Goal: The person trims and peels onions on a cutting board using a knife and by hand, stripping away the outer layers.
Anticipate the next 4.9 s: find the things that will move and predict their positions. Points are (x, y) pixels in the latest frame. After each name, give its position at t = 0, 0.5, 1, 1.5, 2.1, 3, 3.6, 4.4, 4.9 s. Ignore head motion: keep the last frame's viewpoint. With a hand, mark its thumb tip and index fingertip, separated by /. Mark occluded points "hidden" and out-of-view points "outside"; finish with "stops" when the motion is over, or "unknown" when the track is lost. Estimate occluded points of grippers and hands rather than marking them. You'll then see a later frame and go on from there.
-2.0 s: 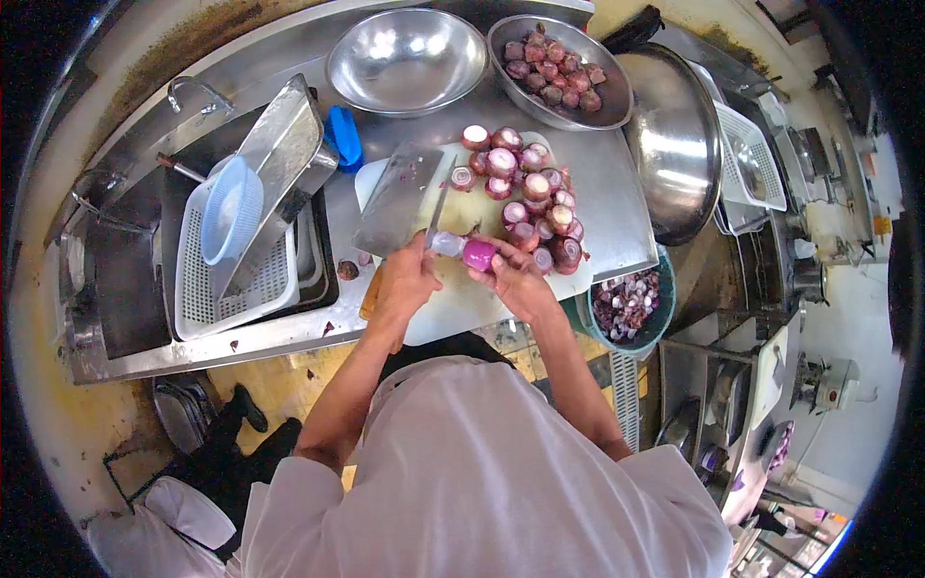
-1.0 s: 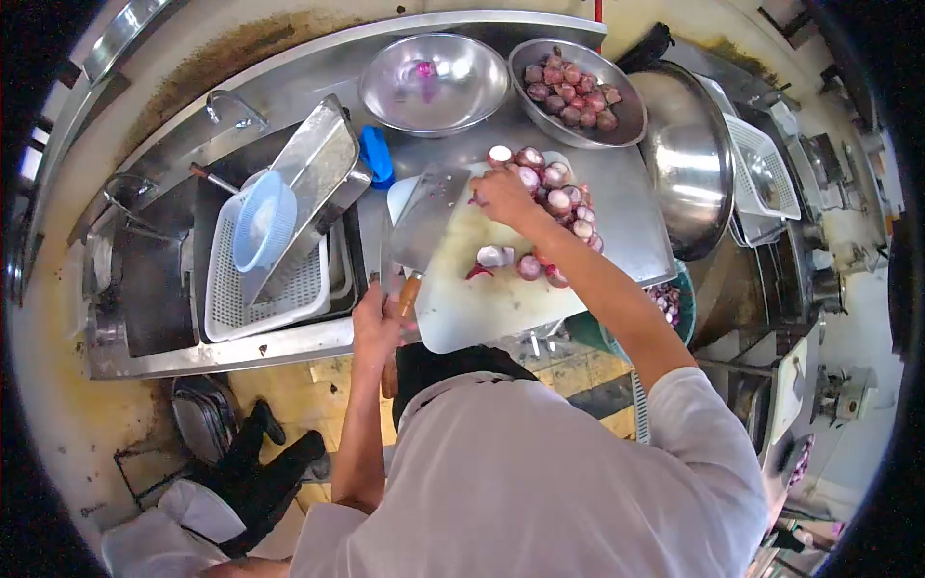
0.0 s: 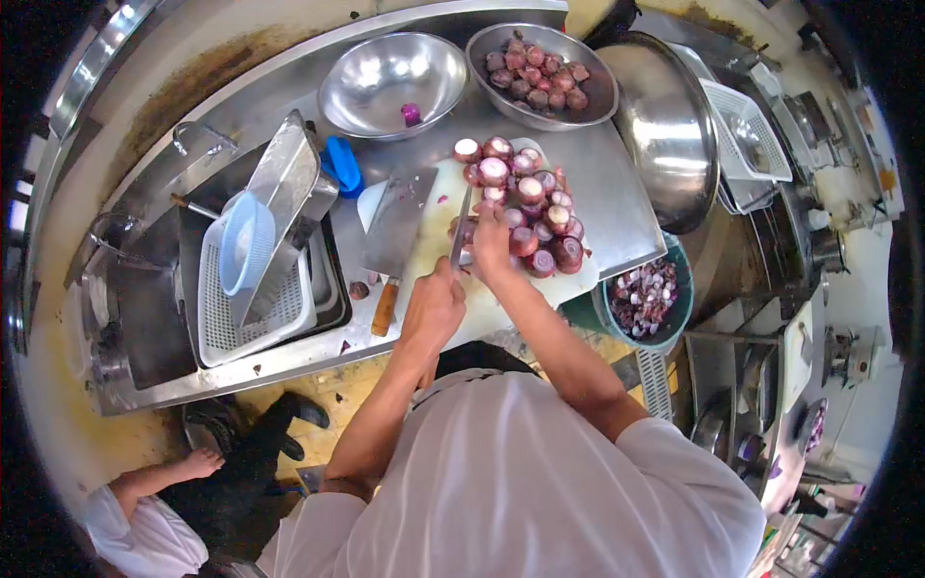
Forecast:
narrow knife with wooden handle: (460, 236) (475, 232) (434, 218) (483, 211) (469, 215) (451, 210) (469, 227) (461, 235) (403, 228)
small trimmed red onion: (465, 230) (484, 240) (506, 242) (505, 249) (500, 251) (510, 253) (494, 262) (482, 260) (436, 142)
left hand: (454, 283)/(452, 278) (469, 278)/(466, 270) (440, 264)/(440, 244) (481, 250)/(485, 235) (460, 249)/(465, 226) (446, 245)/(450, 236) (463, 261)/(467, 245) (460, 266)/(467, 245) (408, 260)/(406, 233)
right hand: (485, 203)/(479, 207) (496, 217)/(484, 222) (526, 217)/(505, 225) (525, 223)/(508, 226) (510, 252)/(496, 238) (503, 265)/(500, 239) (488, 276)/(487, 247) (489, 257)/(474, 245) (467, 150)/(453, 151)

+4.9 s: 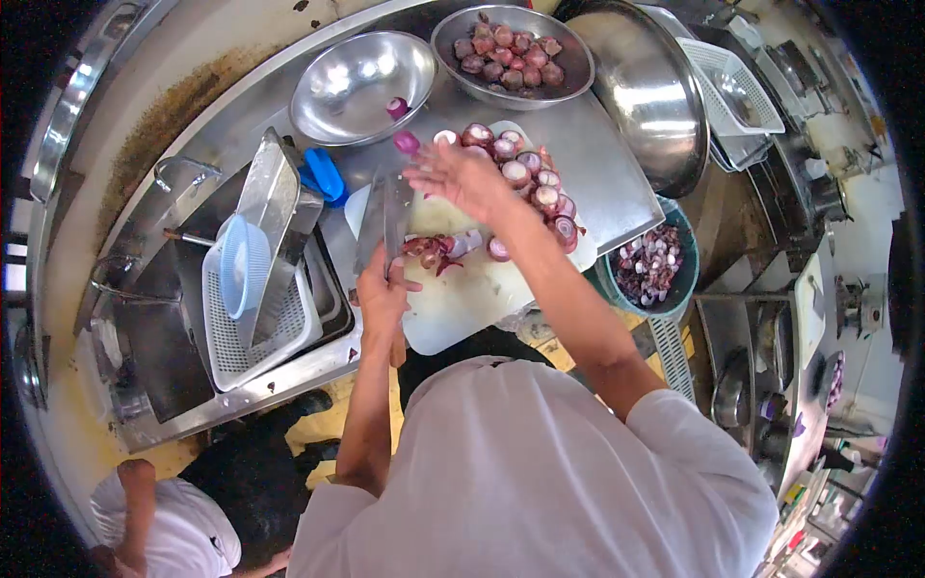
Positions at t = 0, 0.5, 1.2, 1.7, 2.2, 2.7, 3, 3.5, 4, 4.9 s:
narrow knife with wooden handle: (389, 231) (380, 244) (469, 225) (468, 211) (437, 212) (428, 215) (431, 219) (422, 214) (460, 223) (389, 224)
small trimmed red onion: (406, 142) (381, 92) stops
trimmed red onion: (470, 156) (461, 152) (480, 206) (475, 217) (474, 225) (466, 232) (468, 234) (469, 243) (477, 236) (453, 194)
left hand: (398, 263)/(393, 236) (388, 280)/(381, 257) (460, 282)/(458, 269) (468, 257)/(461, 252) (440, 251)/(431, 230) (433, 247)/(433, 228) (427, 252)/(427, 228) (429, 252)/(429, 229) (453, 260)/(454, 232) (404, 256)/(395, 232)
right hand: (440, 145)/(427, 147) (465, 157)/(467, 138) (506, 175)/(488, 183) (495, 193)/(481, 198) (502, 193)/(485, 206) (468, 227)/(460, 220) (474, 233)/(462, 219) (480, 243)/(463, 226) (470, 244)/(463, 223) (465, 176)/(452, 178)

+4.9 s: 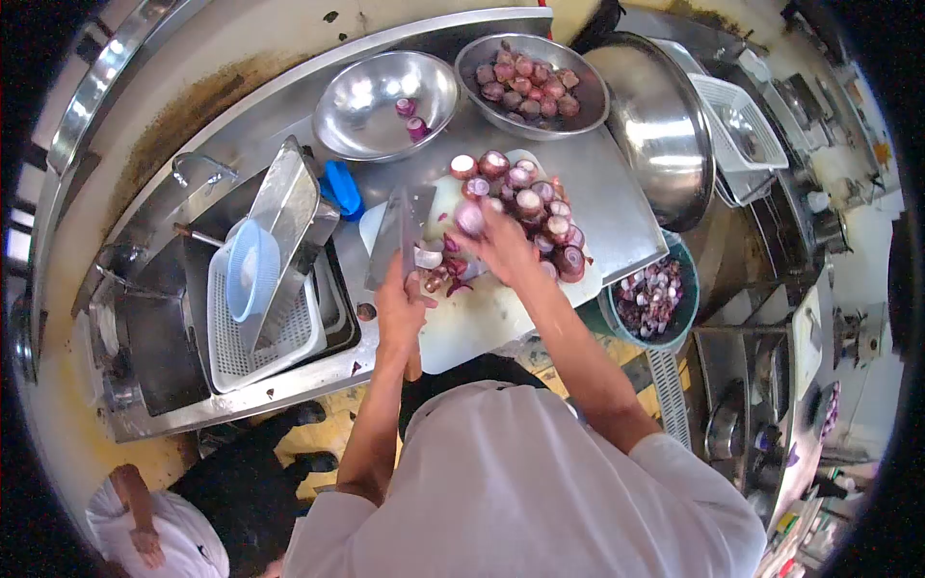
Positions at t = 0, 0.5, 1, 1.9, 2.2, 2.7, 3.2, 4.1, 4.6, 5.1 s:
narrow knife with wooden handle: (406, 243) (386, 270) (419, 265) (496, 236) (497, 244) (424, 232) (505, 237) (483, 237) (442, 229) (449, 233)
trimmed red onion: (470, 218) (415, 107) stops
trimmed red onion with white end: (464, 166) (462, 165) (486, 223) (496, 245) (499, 253) (513, 264) (503, 259) (498, 271) (502, 281) (501, 268)
left hand: (419, 275)/(411, 251) (397, 310)/(391, 285) (418, 307)/(419, 284) (491, 285)/(483, 252) (485, 301)/(480, 261) (442, 282)/(430, 254) (493, 287)/(490, 253) (476, 286)/(474, 275) (448, 267)/(444, 263) (443, 269)/(444, 249)
right hand: (483, 202)/(470, 202) (456, 173)/(462, 150) (504, 197)/(478, 207) (521, 226)/(498, 231) (521, 228)/(509, 234) (539, 235)/(518, 241) (526, 243)/(516, 240) (529, 243)/(518, 245) (508, 283)/(499, 254) (508, 276)/(499, 251)

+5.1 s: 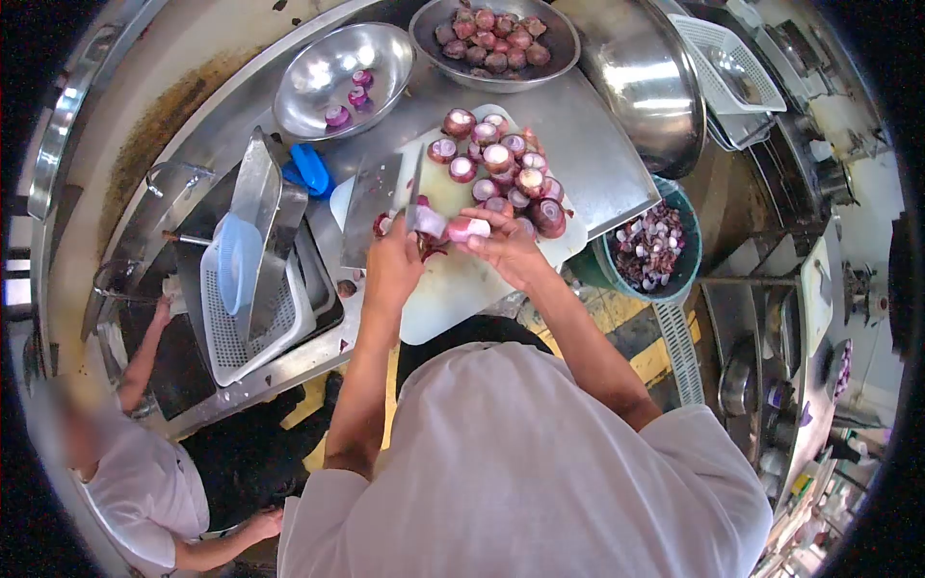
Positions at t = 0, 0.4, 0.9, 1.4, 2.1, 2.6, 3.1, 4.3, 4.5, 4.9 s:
narrow knife with wooden handle: (412, 199) (463, 209) (427, 200) (439, 205) (407, 200) (448, 208) (421, 209) (437, 204) (396, 197) (366, 208)
trimmed red onion with white end: (467, 230) (470, 229) (465, 232) (464, 232) (451, 230) (456, 228) (453, 229) (450, 241) (446, 243) (440, 194)
left hand: (409, 237)/(409, 216) (447, 257)/(450, 223) (430, 239)/(429, 220) (431, 243)/(431, 212) (401, 236)/(399, 205) (435, 246)/(434, 220) (415, 248)/(414, 223) (428, 259)/(424, 235) (404, 239)/(398, 224) (378, 254)/(377, 227)
right hand: (471, 237)/(462, 212) (465, 236)/(460, 218) (475, 239)/(461, 215) (464, 245)/(458, 215) (456, 230)/(446, 213) (454, 232)/(452, 213) (460, 229)/(447, 216) (453, 238)/(444, 221) (451, 243)/(440, 225) (448, 177)/(438, 178)

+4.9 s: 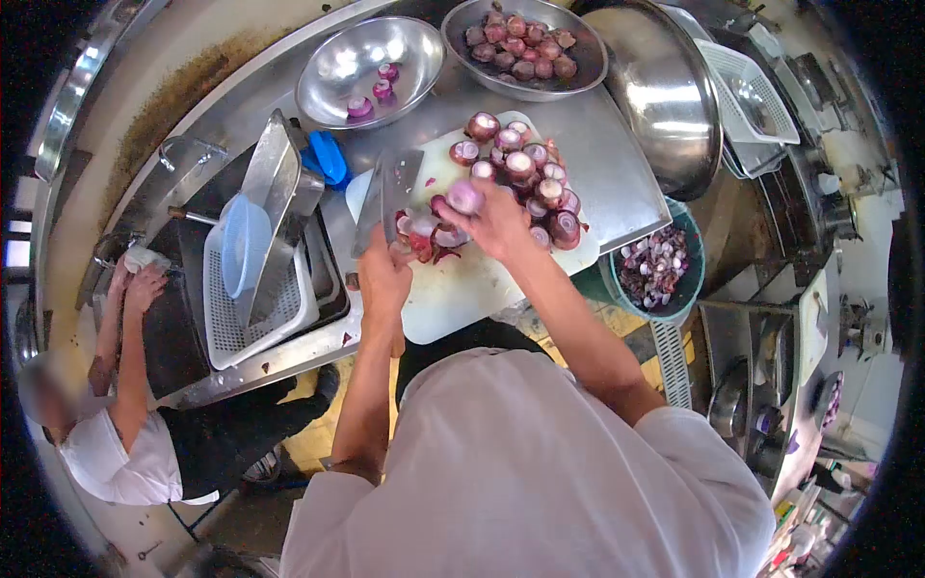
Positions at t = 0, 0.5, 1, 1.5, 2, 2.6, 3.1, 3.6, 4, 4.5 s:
narrow knife with wooden handle: (386, 202) (362, 235) (388, 241) (482, 223) (480, 207) (443, 194) (469, 198) (442, 195) (474, 215) (457, 210)
trimmed red onion with white end: (464, 197) (384, 100) stops
trimmed red onion: (464, 152) (460, 152) (484, 186) (505, 189) (494, 207) (491, 210) (479, 218) (467, 225) (486, 231) (474, 239)
left hand: (394, 250)/(396, 223) (374, 282)/(371, 270) (392, 277)/(391, 262) (461, 268)/(465, 257) (473, 259)/(467, 247) (450, 249)/(444, 228) (465, 243)/(463, 226) (448, 240)/(442, 242) (459, 247)/(469, 221) (448, 251)/(449, 245)
right hand: (473, 180)/(462, 180) (455, 145)/(456, 128) (500, 160)/(480, 168) (536, 156)/(516, 155) (520, 171)/(511, 171) (522, 176)/(511, 178) (510, 183)/(497, 192) (475, 210)/(466, 205) (481, 239)/(478, 215) (475, 247)/(471, 222)

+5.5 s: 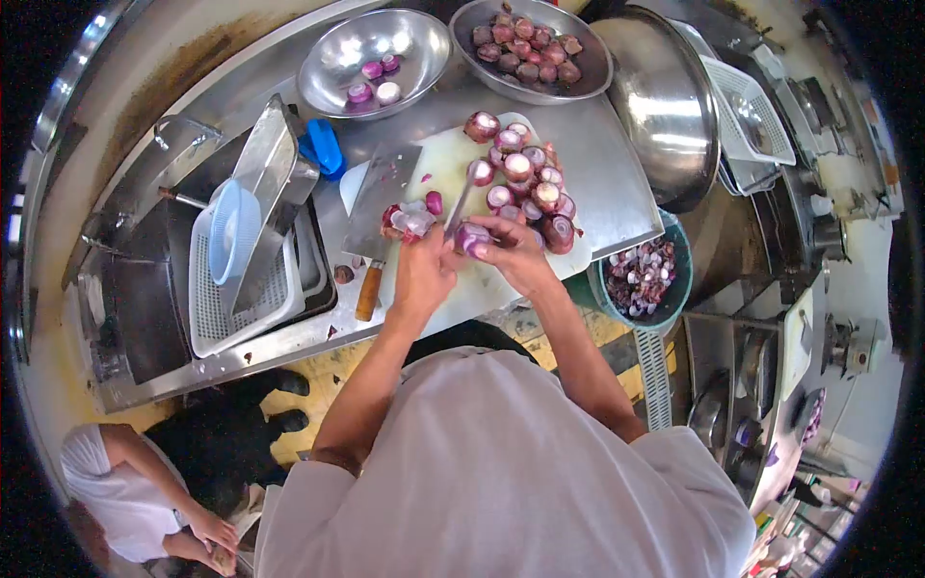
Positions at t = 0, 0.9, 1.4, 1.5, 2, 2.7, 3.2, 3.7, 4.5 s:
narrow knife with wooden handle: (455, 211) (386, 198) (393, 202) (384, 206) (344, 239) (458, 217) (475, 203) (453, 194) (458, 190)
trimmed red onion: (473, 238) (470, 248) (477, 224) (473, 206) (394, 77) stops
trimmed red onion: (480, 172) (480, 172) (480, 172) (480, 172) (475, 173) (484, 184) (482, 206) (485, 213) (474, 226)
left hand: (448, 249)/(451, 238) (395, 228)/(398, 216) (387, 234)/(389, 219) (393, 241)/(387, 215) (358, 275)/(360, 250) (450, 254)/(450, 244) (468, 243)/(461, 235) (454, 242)/(443, 206) (456, 230)/(451, 231)
right hand: (476, 250)/(471, 222) (486, 248)/(461, 224) (494, 218)/(476, 209) (482, 193)/(469, 189) (474, 180)/(458, 155) (513, 150)/(484, 161) (511, 176)/(494, 183) (519, 192)/(498, 196) (475, 232)/(477, 216)

